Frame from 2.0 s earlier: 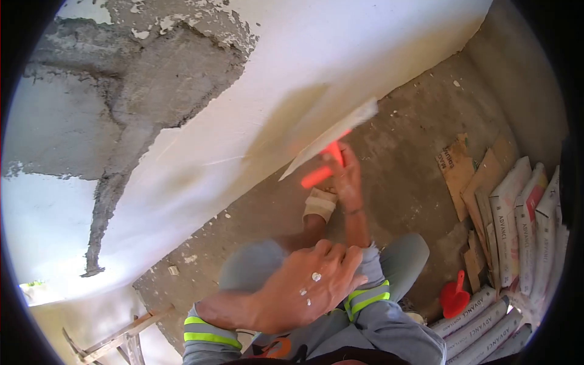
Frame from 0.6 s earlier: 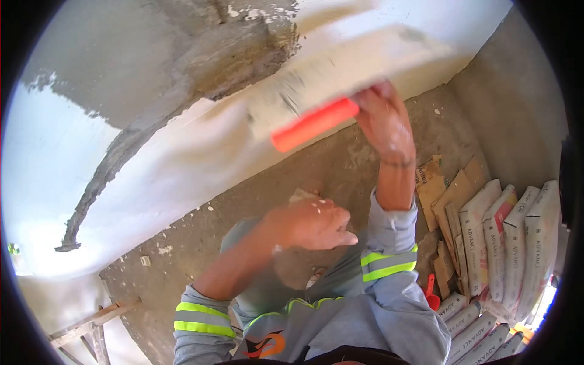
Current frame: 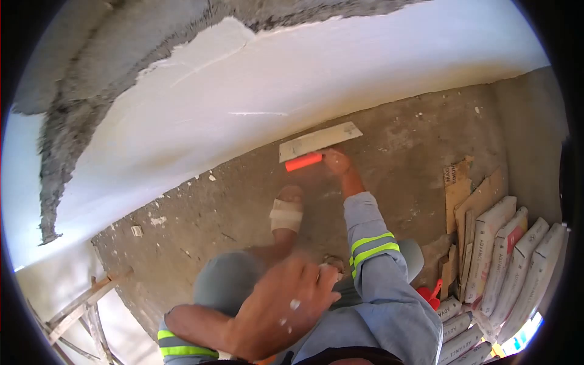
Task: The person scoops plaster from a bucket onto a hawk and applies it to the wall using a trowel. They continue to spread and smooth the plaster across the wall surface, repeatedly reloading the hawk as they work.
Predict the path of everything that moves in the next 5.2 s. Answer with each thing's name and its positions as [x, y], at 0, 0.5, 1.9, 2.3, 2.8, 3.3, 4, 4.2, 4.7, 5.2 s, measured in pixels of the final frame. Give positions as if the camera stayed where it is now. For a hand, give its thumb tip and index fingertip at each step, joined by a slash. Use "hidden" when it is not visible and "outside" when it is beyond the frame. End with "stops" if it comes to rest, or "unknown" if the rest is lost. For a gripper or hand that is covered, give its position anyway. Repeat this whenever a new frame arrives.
rectangular plastering trowel with orange handle: [318, 146] [307, 113] [228, 128] [381, 179] [302, 75] [146, 188] [151, 169] [173, 164] [112, 180] [263, 98]
left hand: [332, 296]/[315, 284] [317, 282]/[297, 273] [307, 310]/[291, 299] [327, 315]/[311, 302] [289, 351]/[276, 334] [282, 350]/[281, 332] [242, 329]/[239, 314] [224, 328]/[221, 313] [205, 341]/[197, 329] [189, 353]/[180, 342]
right hand: [318, 153]/[313, 146] [319, 111]/[309, 111] [233, 132]/[223, 130] [396, 185]/[387, 147] [290, 109]/[310, 101] [180, 201]/[182, 192] [173, 179]/[178, 172] [202, 181]/[206, 170] [135, 197]/[140, 190] [249, 122]/[261, 121]

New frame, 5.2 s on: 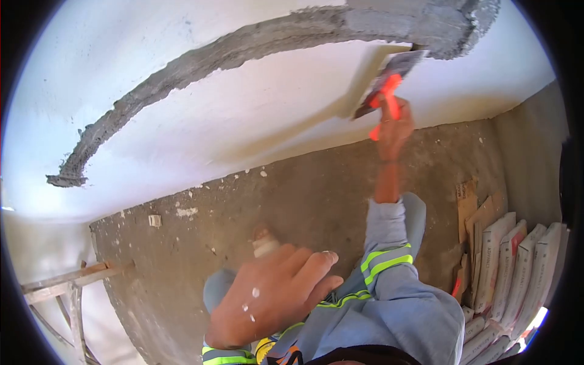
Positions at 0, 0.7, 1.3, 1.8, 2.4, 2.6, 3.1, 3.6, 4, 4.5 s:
rectangular plastering trowel with orange handle: [388, 88] [332, 170] [319, 158] [336, 86] [360, 156] [357, 144] [477, 78] [476, 161] [509, 48] [505, 71]
left hand: [333, 280]/[329, 260] [324, 269]/[319, 248] [304, 269]/[298, 252] [331, 245]/[324, 230] [311, 246]/[305, 234] [315, 248]/[310, 230] [373, 192]/[358, 187] [462, 220]/[453, 213] [475, 189]/[465, 178] [473, 184]/[466, 171]
right hand: [376, 99]/[380, 102] [328, 175]/[328, 168] [318, 160]/[315, 158] [348, 94]/[335, 90] [359, 158]/[357, 155] [358, 146]/[355, 146] [488, 86]/[475, 82] [477, 163]/[472, 161] [509, 65]/[510, 72] [505, 77]/[502, 82]

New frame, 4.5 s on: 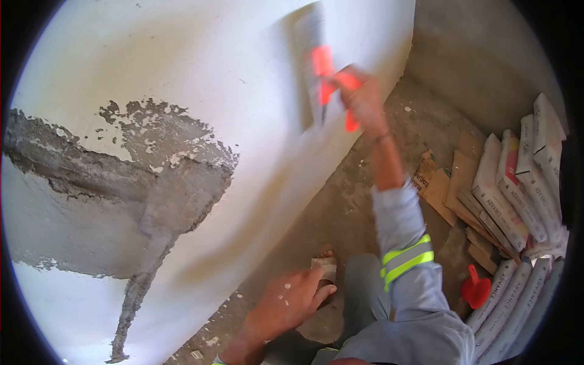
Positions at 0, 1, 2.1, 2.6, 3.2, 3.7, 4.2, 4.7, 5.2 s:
rectangular plastering trowel with orange handle: [320, 69] [345, 32] [258, 33] [337, 58] [333, 103] [265, 185] [332, 153] [316, 212] [331, 180]
left hand: [333, 288]/[319, 277] [343, 273]/[332, 262] [336, 271]/[323, 263] [329, 281]/[317, 272] [333, 279]/[320, 266] [334, 289]/[322, 274] [329, 300]/[322, 283] [339, 304]/[328, 287] [316, 305]/[312, 284]
right hand: [323, 82]/[332, 85] [348, 32]/[356, 51] [274, 70]/[293, 69] [339, 74]/[348, 78] [337, 116]/[345, 118] [284, 197]/[286, 188] [332, 158]/[333, 163] [316, 219]/[314, 216] [332, 182]/[330, 183]

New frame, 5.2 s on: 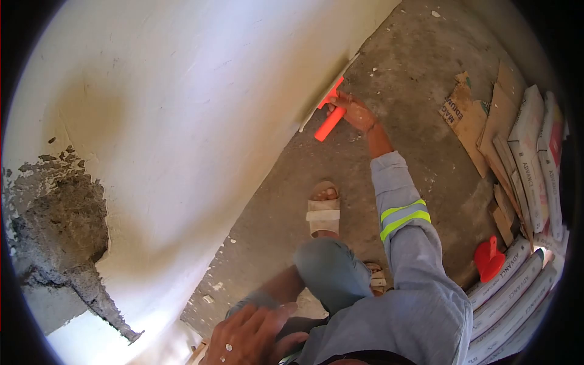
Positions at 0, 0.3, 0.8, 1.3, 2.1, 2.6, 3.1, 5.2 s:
rectangular plastering trowel with orange handle: [329, 96] [274, 64] [303, 158] [228, 143] outside hidden outside hidden
left hand: [292, 331]/[285, 306] [298, 341]/[289, 317] [329, 359]/[318, 337] [323, 363]/[305, 344] [266, 305]/[277, 293] outside outside outside
right hand: [332, 99]/[328, 100] [274, 92]/[279, 89] [302, 161]/[297, 158] [236, 145]/[229, 147] outside/[462, 361] unknown

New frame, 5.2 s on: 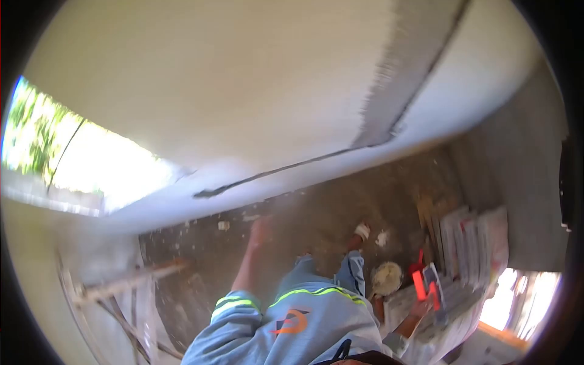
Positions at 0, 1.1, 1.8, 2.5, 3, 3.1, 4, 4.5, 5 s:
rectangular plastering trowel with orange handle: [431, 287] [418, 298] [441, 288] [378, 278] [381, 279] [368, 275] [440, 248] [400, 244] hidden
left hand: [273, 218]/[274, 221] [378, 308]/[375, 306] [416, 305]/[428, 291] [372, 280]/[371, 276] [376, 284]/[380, 276] [362, 278]/[368, 275] [438, 253]/[436, 254] [395, 251]/[396, 248] unknown
right hand: [427, 292]/[431, 287] [415, 302]/[418, 299] [431, 313]/[433, 302] [398, 332]/[394, 334] [397, 335]/[394, 336] [398, 334]/[395, 335] [380, 340]/[376, 341] [380, 317]/[375, 318] [382, 299]/[380, 303]

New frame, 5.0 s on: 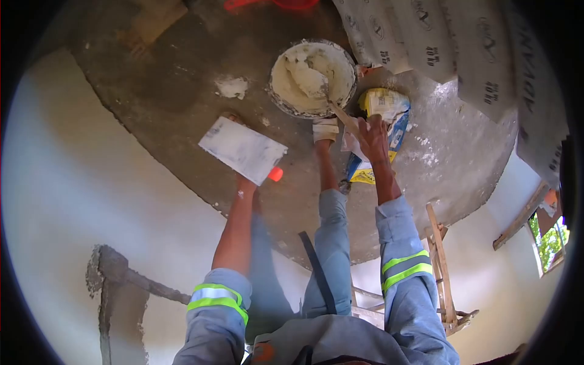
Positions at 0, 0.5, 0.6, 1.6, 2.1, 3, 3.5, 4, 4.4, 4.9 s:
small scooping trowel with wooden handle: [324, 95] [331, 87] [339, 77] [330, 100] [309, 108] [327, 124] [340, 92] [316, 102] [311, 110] [348, 148]
right hand: [359, 121]/[369, 120] [348, 121]/[347, 108] [355, 109]/[355, 98] [345, 116]/[348, 108] [320, 127]/[321, 122] [336, 158]/[341, 146] [353, 119]/[353, 110] [332, 122]/[330, 112] [327, 136]/[327, 126] [369, 193]/[370, 176]

